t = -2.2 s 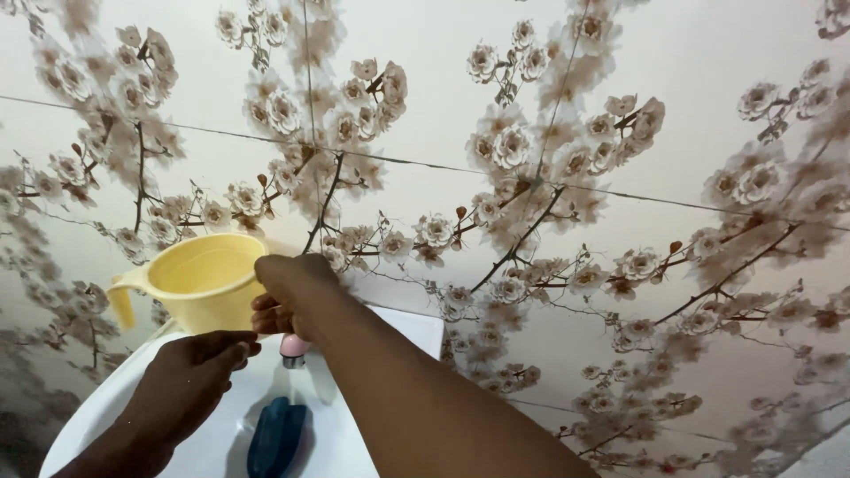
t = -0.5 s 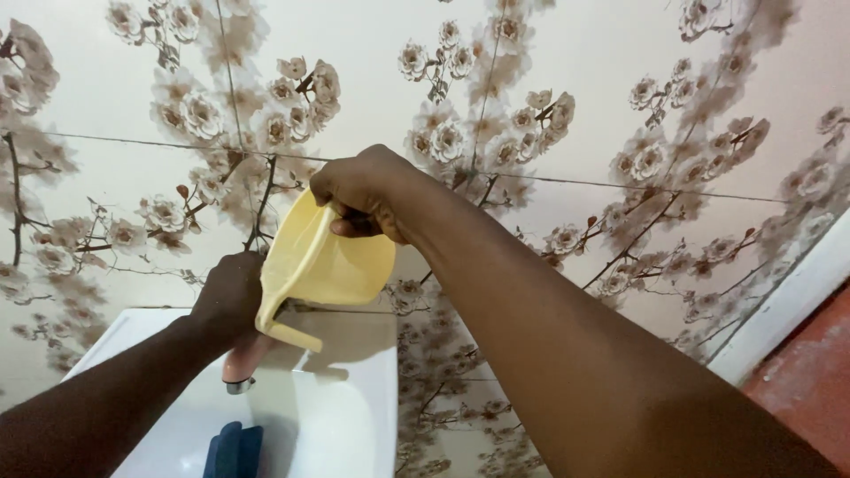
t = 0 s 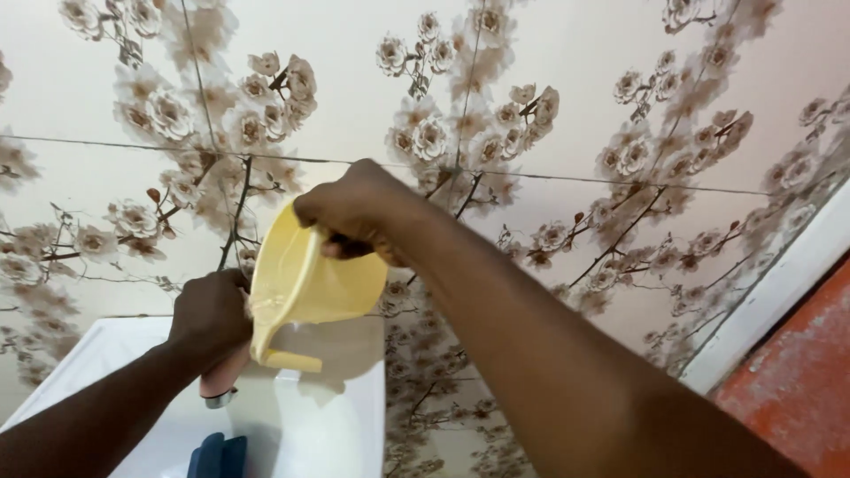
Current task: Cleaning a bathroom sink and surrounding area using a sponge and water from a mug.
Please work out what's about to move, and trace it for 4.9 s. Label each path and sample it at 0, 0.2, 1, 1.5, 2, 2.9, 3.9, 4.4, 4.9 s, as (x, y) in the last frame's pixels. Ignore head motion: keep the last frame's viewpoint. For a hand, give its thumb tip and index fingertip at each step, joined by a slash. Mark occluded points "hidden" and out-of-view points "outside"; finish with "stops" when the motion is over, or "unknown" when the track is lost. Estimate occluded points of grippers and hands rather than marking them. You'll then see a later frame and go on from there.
yellow plastic mug: (316, 272) (314, 279) (317, 290) (431, 268) (453, 299) (447, 303) (441, 313) (434, 317) (409, 306)
left hand: (268, 308)/(259, 292) (269, 314)/(253, 305) (254, 337)/(224, 332) (359, 375)/(352, 340) (406, 378)/(389, 352) (403, 373)/(386, 345) (392, 375)/(357, 363) (371, 376)/(362, 326) (362, 363)/(363, 349)
right hand: (303, 217)/(318, 225) (292, 224)/(312, 234) (299, 239)/(324, 249) (437, 215)/(443, 222) (448, 264)/(460, 262) (445, 270)/(447, 270) (416, 278)/(427, 284) (435, 294)/(439, 306) (417, 321)/(423, 314)

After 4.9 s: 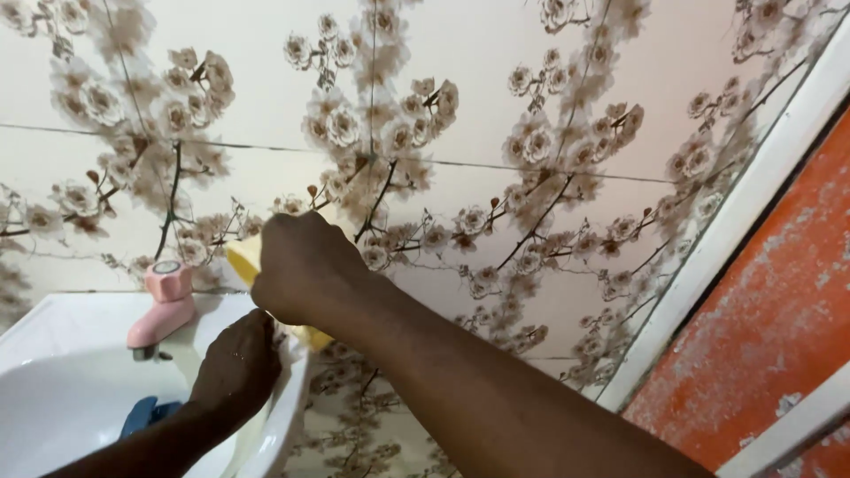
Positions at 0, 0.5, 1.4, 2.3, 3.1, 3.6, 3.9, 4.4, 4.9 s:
yellow plastic mug: (276, 276) (183, 280) hidden hidden hidden hidden hidden hidden hidden
left hand: (265, 342)/(267, 328) (171, 403)/(163, 391) unknown
right hand: (282, 290)/(294, 284) (178, 255)/(224, 256) unknown

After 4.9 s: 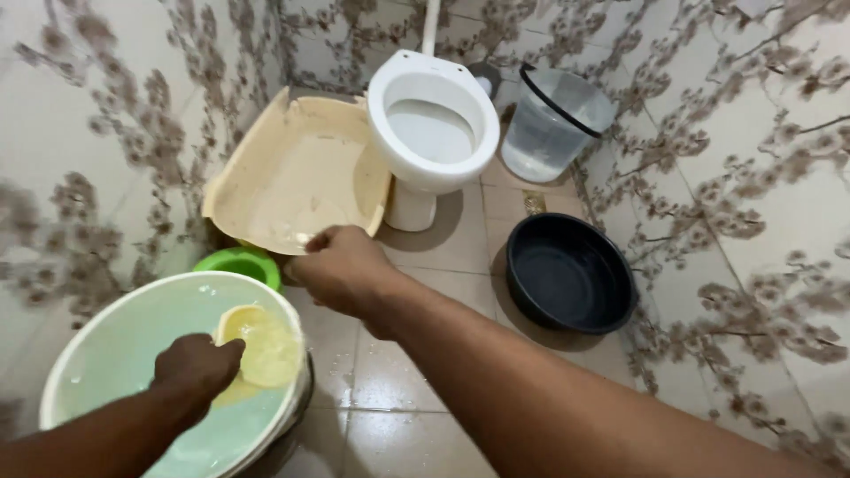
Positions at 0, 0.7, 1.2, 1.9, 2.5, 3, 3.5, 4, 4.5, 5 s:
yellow plastic mug: (259, 349) (368, 251) (597, 257) outside outside outside outside outside outside outside
left hand: (242, 346)/(215, 355) (314, 253)/(316, 263) (553, 234)/(539, 251) outside outside outside outside outside outside outside
right hand: (289, 268)/(299, 259) (453, 239)/(467, 210) (653, 282)/(642, 261) outside outside outside outside outside outside outside

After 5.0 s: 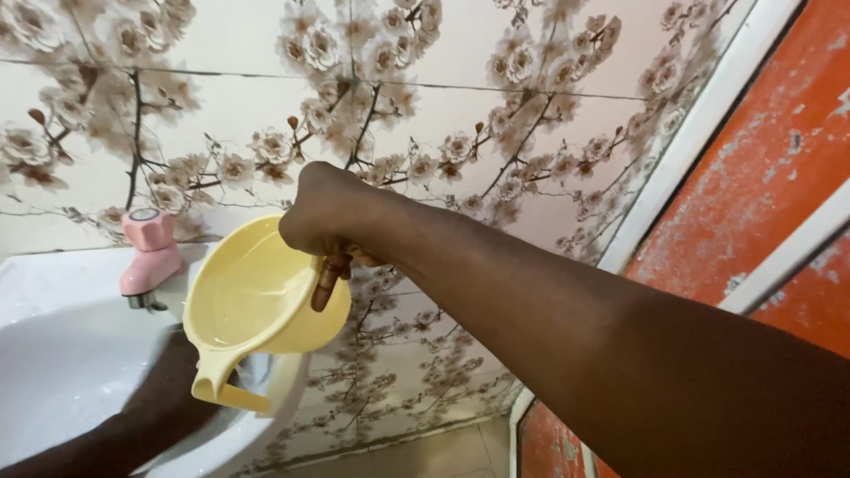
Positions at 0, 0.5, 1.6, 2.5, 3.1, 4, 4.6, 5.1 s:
yellow plastic mug: (266, 289) (286, 286) (226, 298) (309, 253) (322, 209) (286, 179) (189, 192) (172, 206)
blue scrubbing brush: (176, 358) (197, 349) hidden hidden (119, 398) stops
left hand: (256, 375)/(250, 365) (211, 352)/(164, 353) (219, 384)/(196, 364) (251, 336)/(263, 307) (294, 286)/(281, 279) (222, 236)/(234, 219) (175, 258)/(120, 213) (146, 247)/(99, 257)
right hand: (320, 234)/(327, 250) (342, 240)/(343, 261) (251, 242)/(257, 238) (336, 198)/(351, 197) (328, 152)/(343, 151) (297, 98)/(297, 97) (207, 132)/(218, 138) (176, 136)/(184, 146)

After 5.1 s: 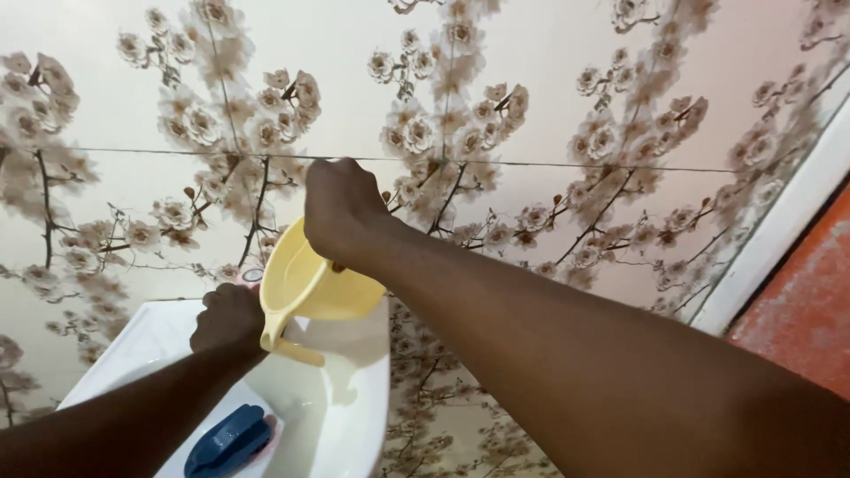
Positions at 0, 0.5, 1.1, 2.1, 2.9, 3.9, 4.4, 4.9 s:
yellow plastic mug: (319, 275) (277, 243) (330, 276) (303, 276) (336, 327) (454, 345) (396, 372) (205, 377)
left hand: (270, 296)/(232, 302) (273, 280)/(265, 284) (259, 315)/(244, 327) (279, 349)/(239, 335) (308, 415)/(303, 412) (413, 405)/(397, 396) (324, 428)/(310, 416) (206, 472)/(178, 449)
right hand: (330, 215)/(333, 223) (266, 159)/(262, 150) (326, 231)/(351, 229) (292, 223)/(319, 219) (336, 279)/(345, 260) (442, 298)/(488, 271) (382, 315)/(407, 321) (159, 338)/(200, 339)

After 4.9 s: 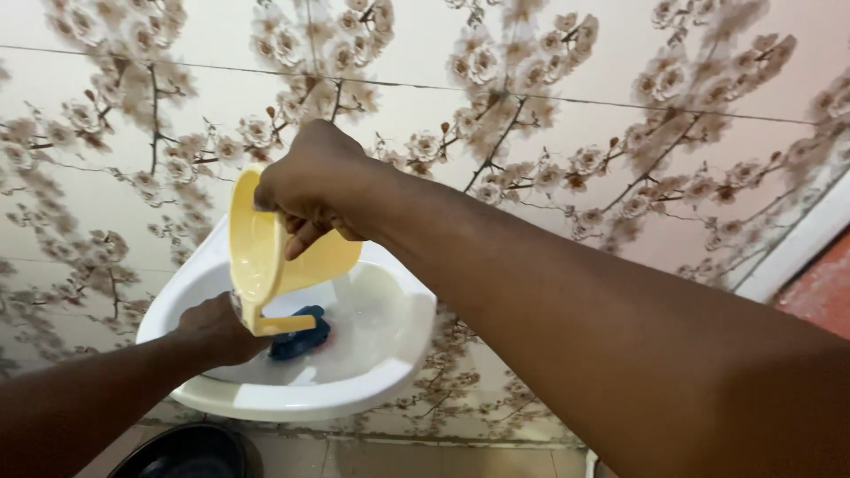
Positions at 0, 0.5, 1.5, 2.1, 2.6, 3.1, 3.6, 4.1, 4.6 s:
yellow plastic mug: (288, 239) (345, 212) (323, 221) (342, 138) (323, 115) (394, 161) (401, 170) (370, 135) (286, 94)
left hand: (274, 340)/(252, 321) (263, 294)/(254, 315) (287, 221)/(297, 232) (289, 227)/(285, 218) (308, 214)/(301, 213) (360, 225)/(342, 232) (365, 255)/(359, 261) (369, 228)/(360, 249) (326, 184)/(356, 180)
right hand: (256, 200)/(284, 210) (337, 159)/(350, 175) (345, 203)/(365, 219) (298, 90)/(320, 113) (294, 75)/(319, 94) (368, 125)/(391, 138) (401, 138)/(421, 153) (419, 159)/(417, 165) (317, 134)/(310, 138)

